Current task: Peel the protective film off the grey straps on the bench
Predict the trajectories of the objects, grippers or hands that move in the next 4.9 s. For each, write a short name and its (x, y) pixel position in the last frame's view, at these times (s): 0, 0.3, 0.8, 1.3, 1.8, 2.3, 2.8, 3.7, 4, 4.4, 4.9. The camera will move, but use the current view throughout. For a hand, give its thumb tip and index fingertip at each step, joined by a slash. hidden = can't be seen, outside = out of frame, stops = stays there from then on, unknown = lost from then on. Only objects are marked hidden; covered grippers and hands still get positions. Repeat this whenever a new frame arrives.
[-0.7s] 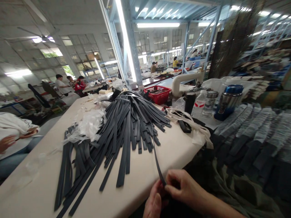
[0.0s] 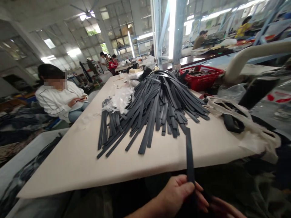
grey strap: (191, 174) (199, 178) (194, 137) (191, 137) (163, 153) (145, 147) (151, 146) (162, 175) (162, 171) (179, 193) (197, 208)
clear plastic film sleeve: hidden hidden hidden (120, 108) (129, 129) (132, 132) (138, 131) (142, 133) (140, 139) (132, 139) (134, 150)
left hand: (195, 184)/(200, 189) (187, 202)/(194, 203) (125, 110)/(122, 112) (122, 111)/(124, 112) (137, 152)/(138, 152) (144, 173)/(147, 169) (151, 169)/(152, 172) (153, 157)/(153, 159) (160, 166)/(161, 166) (165, 179)/(166, 176) (177, 191)/(180, 188)

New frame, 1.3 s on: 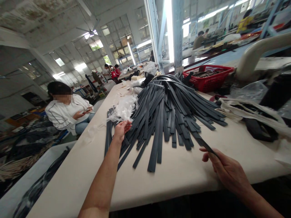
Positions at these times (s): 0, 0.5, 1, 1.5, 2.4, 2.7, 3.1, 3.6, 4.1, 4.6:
grey strap: (209, 150) (177, 173) (155, 166) (162, 164) (179, 201) (179, 197) outside outside outside outside
clear plastic film sleeve: (124, 119) (135, 143) (139, 147) (145, 146) (150, 148) (148, 155) (140, 154) (143, 168) (146, 184) (118, 174)
left hand: (127, 121)/(129, 122) (146, 172)/(147, 171) (157, 201)/(160, 193) (165, 195)/(167, 197) (165, 178)/(166, 181) (176, 191)/(177, 189) (184, 208)/(185, 203) outside outside (136, 195)/(145, 191)
right hand: (206, 152)/(201, 153) (177, 173)/(167, 183) (157, 175)/(152, 180) (166, 175)/(160, 178) (185, 212)/outside (183, 210)/outside outside unknown

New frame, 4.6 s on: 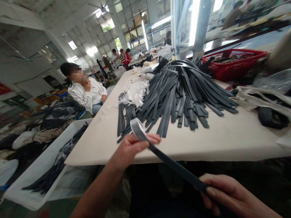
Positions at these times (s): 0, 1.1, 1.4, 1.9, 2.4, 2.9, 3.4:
grey strap: (182, 171) (179, 163) (179, 161) (177, 162) (171, 183) (188, 217) (217, 179)
clear plastic film sleeve: (137, 127) (149, 132) (153, 139) (158, 143) (168, 179) (188, 217) (213, 194)
left hand: (149, 139)/(156, 139) (174, 153)/(178, 154) (183, 162)/(189, 162) (185, 170)/(192, 170) (131, 128)/(134, 125) (186, 170)/(191, 173) (217, 174)/(219, 179)
right hand: (196, 182)/(188, 186) (195, 182)/(196, 190) (203, 202)/(195, 175) (193, 181)/(183, 174) (226, 214)/outside (231, 155)/(214, 156) (239, 153)/(219, 151)

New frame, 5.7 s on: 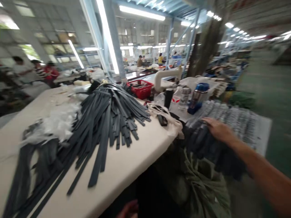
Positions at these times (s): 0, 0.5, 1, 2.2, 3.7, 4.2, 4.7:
grey strap: hidden (96, 152) (92, 151) (113, 152) (143, 170) (141, 181) outside
clear plastic film sleeve: hidden hidden hidden (50, 132) (77, 164) (69, 161) (68, 167)

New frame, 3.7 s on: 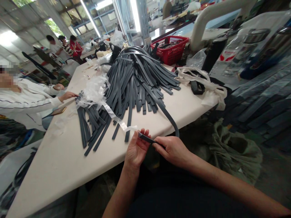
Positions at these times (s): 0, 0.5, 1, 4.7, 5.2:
grey strap: (175, 130) (175, 137) (162, 164) hidden (127, 144)
clear plastic film sleeve: (117, 119) (111, 116) (112, 121) hidden (127, 140)
left hand: (137, 131)/(139, 132) (120, 138)/(121, 137) (140, 149)/(142, 147) unknown
right hand: (153, 143)/(156, 148) (160, 156)/(167, 164) (167, 167)/(173, 175) unknown

